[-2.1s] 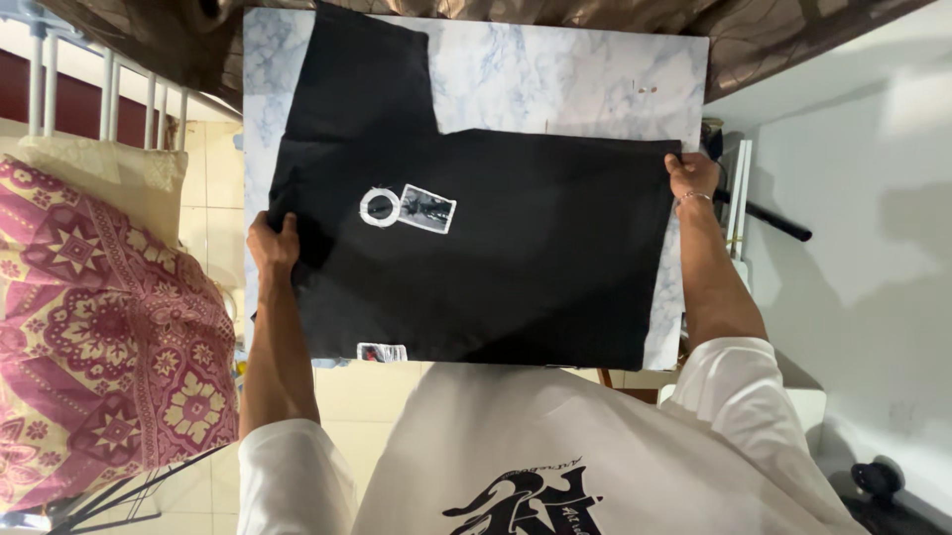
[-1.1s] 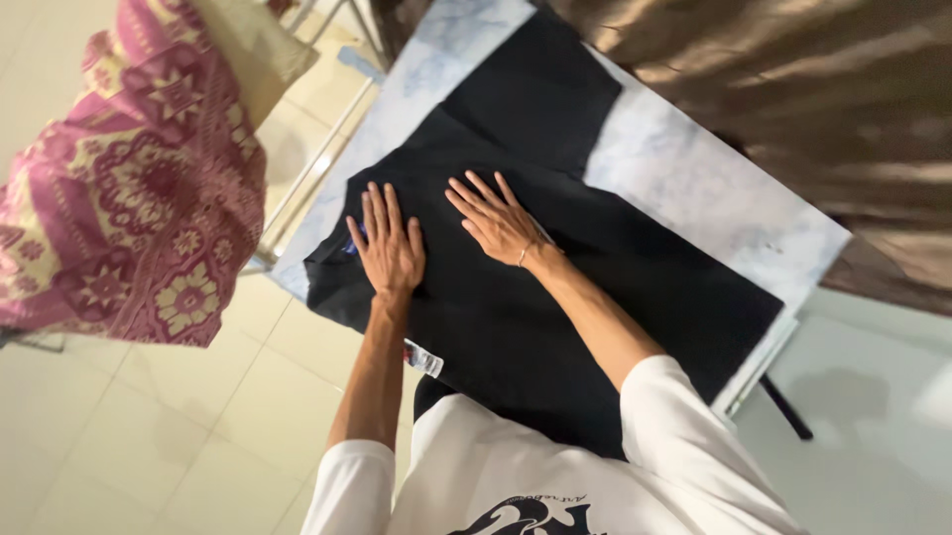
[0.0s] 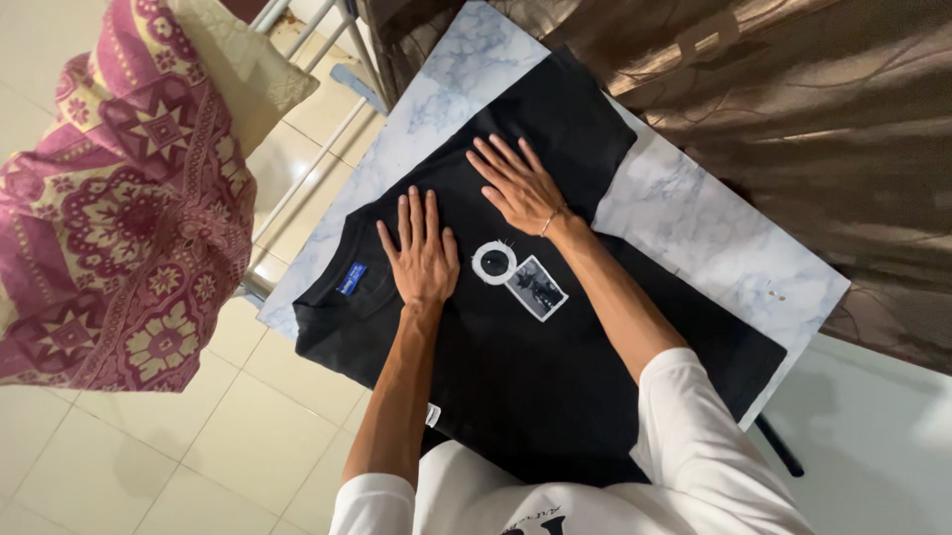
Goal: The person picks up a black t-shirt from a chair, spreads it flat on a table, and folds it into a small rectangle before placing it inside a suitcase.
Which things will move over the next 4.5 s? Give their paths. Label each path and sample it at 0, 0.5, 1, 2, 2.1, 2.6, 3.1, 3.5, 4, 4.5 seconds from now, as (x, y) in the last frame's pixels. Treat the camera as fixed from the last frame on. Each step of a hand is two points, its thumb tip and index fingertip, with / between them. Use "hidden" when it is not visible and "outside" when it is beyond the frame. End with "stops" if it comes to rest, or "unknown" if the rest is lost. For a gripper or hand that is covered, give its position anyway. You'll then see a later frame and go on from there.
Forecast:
black t-shirt with patches: (528, 320) (528, 320) (528, 320) (519, 329) (516, 330) (523, 325) (526, 345) (515, 355) (520, 357) (523, 354)
left hand: (447, 230)/(428, 193) (448, 228)/(430, 189) (448, 231)/(430, 193) (546, 81)/(543, 58) (548, 70)/(541, 55) (556, 91)/(554, 83) (472, 223)/(478, 207) (427, 303)/(447, 290) (423, 244)/(414, 227) (443, 175)/(432, 172)
right hand: (486, 190)/(473, 152) (554, 101)/(562, 66) (615, 161)/(643, 145) (615, 153)/(624, 149) (618, 146)/(625, 147) (627, 154)/(635, 151) (607, 257)/(593, 256) (535, 314)/(542, 300) (566, 292)/(574, 284) (590, 245)/(587, 251)

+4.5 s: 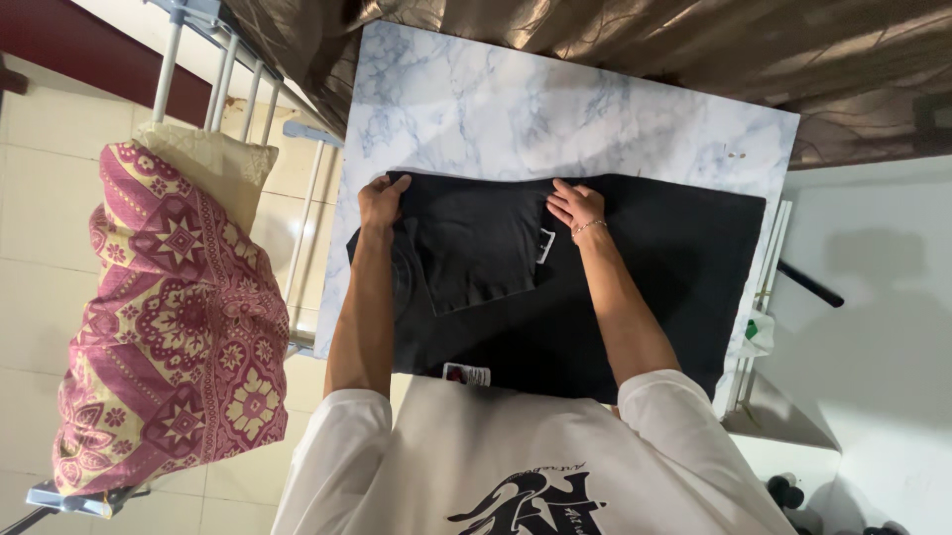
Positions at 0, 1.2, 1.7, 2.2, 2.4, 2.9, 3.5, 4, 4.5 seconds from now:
left hand: (407, 177)/(398, 179) (507, 221)/(493, 186) (489, 213)/(465, 180) (450, 216)/(420, 192) (504, 225)/(484, 193) (516, 236)/(517, 200) (515, 248)/(509, 215) (454, 212)/(440, 176) (412, 182)/(401, 163)
right hand: (556, 181)/(558, 187) (543, 218)/(534, 184) (543, 219)/(533, 185) (544, 220)/(535, 186) (545, 220)/(535, 185) (548, 218)/(540, 184) (548, 218)/(538, 184) (643, 224)/(653, 192) (733, 213)/(754, 199)

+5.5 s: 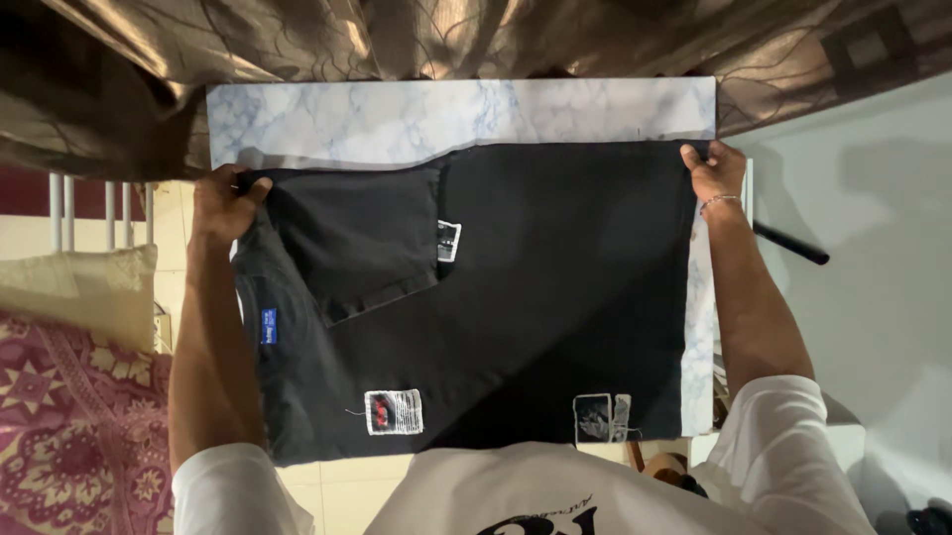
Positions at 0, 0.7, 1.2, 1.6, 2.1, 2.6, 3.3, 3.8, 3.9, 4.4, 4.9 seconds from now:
black t-shirt with patches: (476, 305) (490, 274) (465, 270) stops
left hand: (267, 182)/(253, 176) (283, 125)/(261, 114) (437, 167)/(419, 131) (440, 169)/(423, 135) (434, 182)/(421, 140) (437, 181)/(427, 144) (473, 297)/(465, 263) (476, 301)/(470, 265) (475, 300)/(469, 265) (463, 320)/(460, 286) (468, 354)/(454, 319)
right hand: (682, 149)/(695, 160) (689, 103)/(710, 113) (476, 194)/(476, 148) (619, 150)/(638, 112) (480, 244)/(486, 201) (643, 246)/(665, 215) (502, 309)/(511, 271) (638, 330)/(665, 305) (645, 328)/(678, 307) (485, 382)/(498, 346) (520, 397)/(536, 371)

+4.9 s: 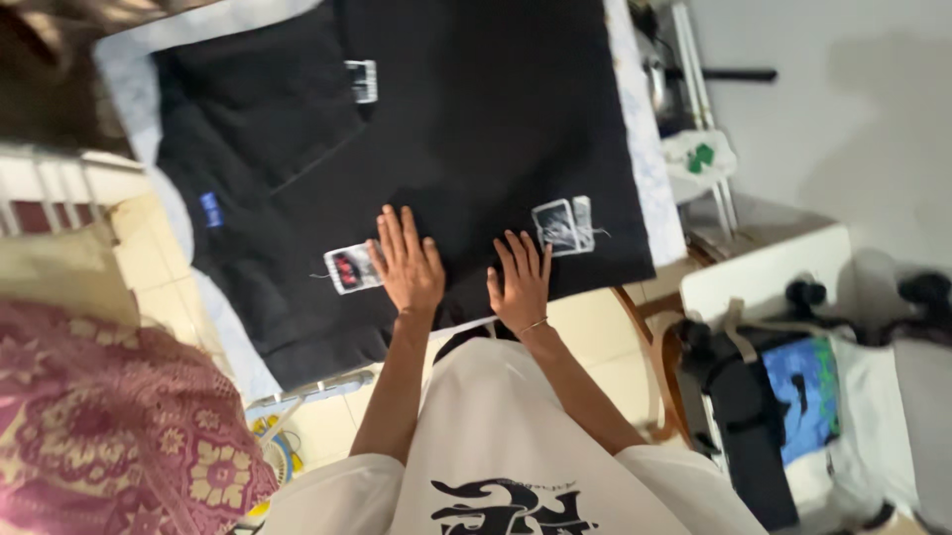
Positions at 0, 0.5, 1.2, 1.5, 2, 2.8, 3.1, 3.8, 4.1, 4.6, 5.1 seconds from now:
black t-shirt with patches: (409, 171) (409, 171) (409, 171) (409, 171) (409, 171) (409, 171) (409, 171) (419, 164) (420, 166) (416, 155) (431, 201)
left hand: (427, 239)/(403, 209) (306, 263)/(265, 245) (249, 281)/(201, 285) (280, 332)/(240, 330) (285, 365)/(246, 365) (291, 154)/(252, 121) (242, 114)/(208, 73) (197, 79)/(172, 47) (188, 83)/(164, 68) (147, 71)/(143, 73) (171, 156)/(160, 164)
right hand: (489, 268)/(496, 238) (413, 266)/(395, 229) (380, 279)/(351, 248) (360, 305)/(321, 281) (389, 375)/(350, 370) (447, 110)/(438, 71) (502, 27)/outside outside outside outside (641, 30)/(646, 36)

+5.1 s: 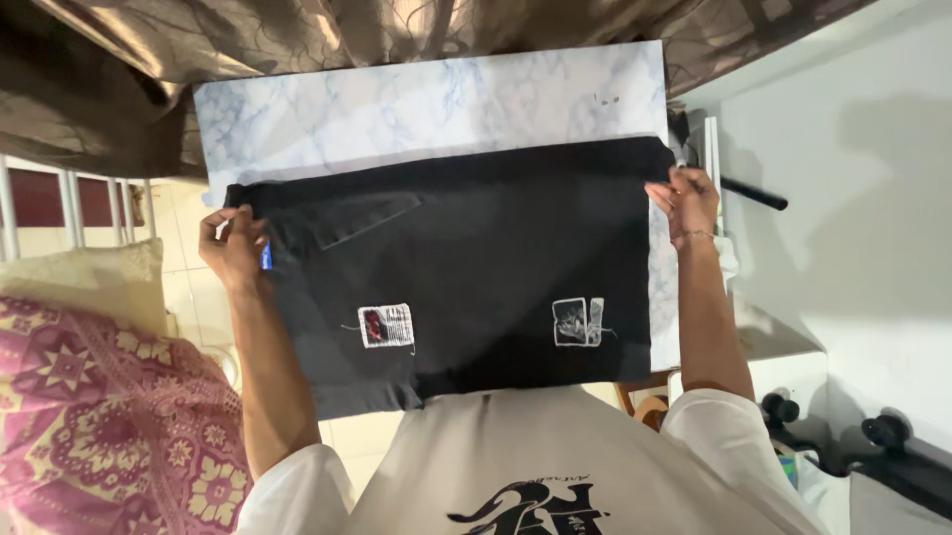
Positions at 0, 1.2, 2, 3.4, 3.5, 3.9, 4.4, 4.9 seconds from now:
left hand: (245, 207)/(233, 212) (318, 236)/(289, 215) (334, 217)/(303, 187) (421, 193)/(376, 161) (422, 193)/(377, 161) (422, 190)/(378, 159) (382, 207)/(361, 169) (265, 194)/(250, 172)
right hand: (673, 170)/(677, 173) (580, 241)/(585, 215) (439, 234)/(423, 200) (546, 205)/(552, 170) (567, 199)/(577, 165) (602, 186)/(624, 155) (529, 207)/(534, 172) (617, 175)/(625, 159)

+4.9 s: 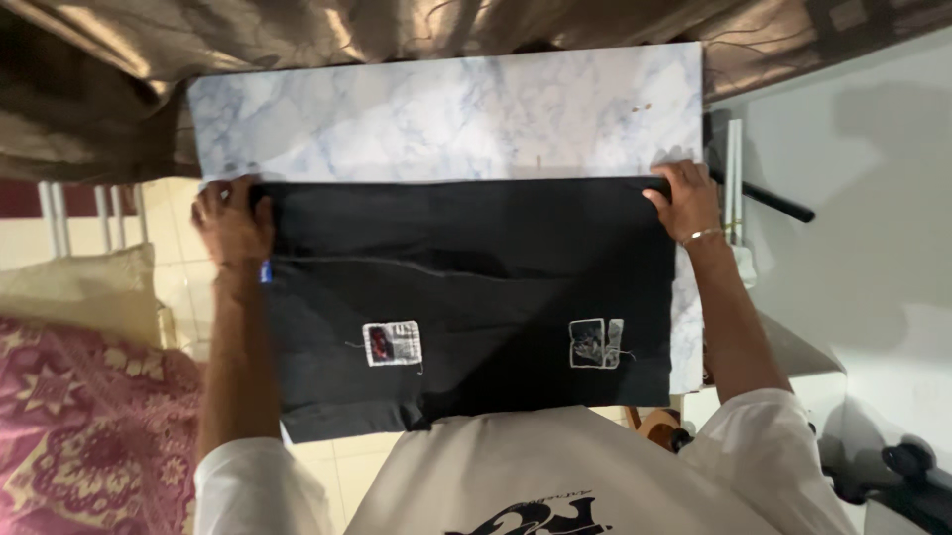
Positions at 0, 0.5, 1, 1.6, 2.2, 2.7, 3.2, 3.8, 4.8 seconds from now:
black t-shirt with patches: (469, 300) (465, 298) (462, 266) (460, 230) (460, 230) (460, 230) (460, 230) (460, 230) (478, 254)
left hand: (268, 200)/(252, 176) (243, 199)/(232, 202) (230, 157)/(219, 161) (287, 111)/(229, 82) (437, 238)/(412, 205) (306, 274)/(266, 258) (313, 296)/(275, 276) (318, 420)/(299, 423) (315, 474)/(307, 457)
right hand: (646, 190)/(657, 173) (665, 192)/(681, 198) (673, 135)/(683, 140) (653, 117)/(697, 87) (501, 269)/(489, 233) (467, 352)/(434, 334) (444, 348)/(408, 323) (430, 389)/(410, 385) (426, 426)/(415, 409)

